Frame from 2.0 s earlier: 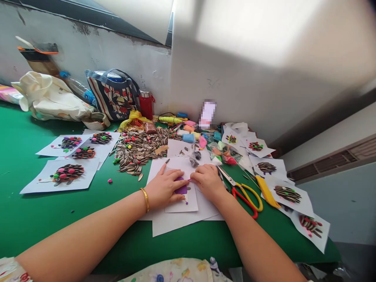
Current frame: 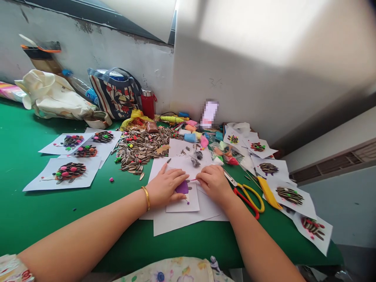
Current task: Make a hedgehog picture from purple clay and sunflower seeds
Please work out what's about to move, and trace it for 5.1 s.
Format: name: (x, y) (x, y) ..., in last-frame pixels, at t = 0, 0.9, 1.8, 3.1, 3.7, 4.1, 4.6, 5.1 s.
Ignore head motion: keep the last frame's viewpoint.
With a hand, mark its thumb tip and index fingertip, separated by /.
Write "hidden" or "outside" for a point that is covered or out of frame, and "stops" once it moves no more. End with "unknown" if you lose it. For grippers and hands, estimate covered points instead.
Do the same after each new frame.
thin pink clay sculpting tool: (194, 180) (191, 180) (192, 186) (193, 188) (193, 188) (198, 183) (192, 186) (196, 180)
left hand: (187, 197)/(190, 178) (187, 197)/(189, 182) (186, 205)/(193, 190) (187, 205)/(193, 188) unknown
right hand: (198, 177)/(197, 179) (197, 177)/(195, 178) (194, 184)/(194, 186) (197, 186)/(198, 189) (196, 185)/(197, 188) (201, 182)/(200, 183) (196, 184)/(195, 186) (200, 179)/(198, 180)

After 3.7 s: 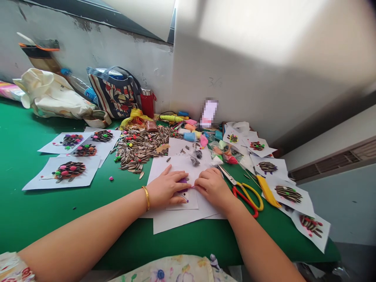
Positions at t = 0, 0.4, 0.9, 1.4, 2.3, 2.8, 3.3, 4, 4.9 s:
thin pink clay sculpting tool: (193, 187) (198, 181) (192, 185) (196, 179) (194, 183) (194, 188) (193, 177) (195, 180) (192, 183)
right hand: (196, 184)/(196, 186) (200, 180)/(199, 182) (195, 182)/(195, 184) (199, 178)/(198, 179) (199, 180)/(198, 183) (195, 186)/(196, 188) (197, 175)/(196, 177) (199, 177)/(197, 179) (196, 181)/(195, 184)

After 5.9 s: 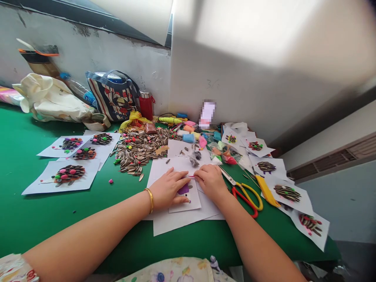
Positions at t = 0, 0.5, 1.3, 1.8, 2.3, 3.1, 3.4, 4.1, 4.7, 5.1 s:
thin pink clay sculpting tool: (192, 176) (190, 177) (190, 180) (194, 180) (201, 175) (202, 169) (203, 169) (197, 173) (194, 183) (193, 183)
white card with purple clay hedgehog: (184, 190) (184, 189) (184, 189) (184, 189) (185, 188) (183, 188) (185, 187) (181, 181) stops
left hand: (190, 202)/(191, 181) (189, 201)/(191, 184) (190, 200)/(191, 181) (189, 201)/(191, 181) (188, 200)/(191, 187) (181, 215)/(188, 177) (183, 216)/(182, 204) (171, 185)/(177, 184) (178, 196)/(185, 170) (178, 196)/(185, 170)
right hand: (196, 175)/(195, 177) (194, 175)/(193, 177) (195, 178)/(193, 180) (199, 178)/(196, 180) (206, 174)/(202, 175) (204, 171)/(204, 170) (206, 172)/(205, 172) (202, 173)/(197, 175) (196, 182)/(196, 184) (195, 182)/(195, 184)

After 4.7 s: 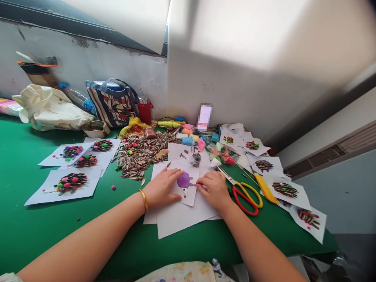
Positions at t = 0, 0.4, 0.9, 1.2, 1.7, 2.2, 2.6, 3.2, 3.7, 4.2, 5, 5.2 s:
right hand: (197, 183)/(197, 186) (196, 184)/(196, 186) (199, 182)/(198, 185) (197, 184)/(197, 186) (198, 182)/(197, 185) (198, 182)/(197, 184) (197, 183)/(197, 185) (197, 177)/(197, 179) stops

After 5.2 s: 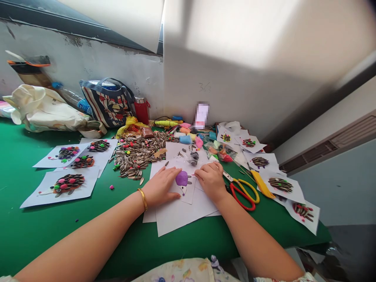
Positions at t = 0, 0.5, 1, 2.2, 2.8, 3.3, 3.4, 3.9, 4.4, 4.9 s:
thin pink clay sculpting tool: (193, 175) (203, 171) (216, 175) stops
left hand: (179, 197)/(184, 171) (179, 196)/(183, 170) (169, 192)/(175, 166) (167, 182)/(168, 175) (169, 180)/(168, 175) (165, 179)/(161, 179) (166, 179)/(163, 176) (163, 184)/(160, 181) (164, 177)/(161, 178) (165, 177)/(161, 179)
right hand: (197, 173)/(196, 176) (209, 171)/(202, 170) (200, 180)/(191, 175) (197, 182)/(188, 175) (193, 178)/(186, 174) (191, 175)/(185, 172) (191, 176)/(185, 173) (191, 176)/(186, 173) (192, 180)/(182, 177) (192, 181)/(182, 178)

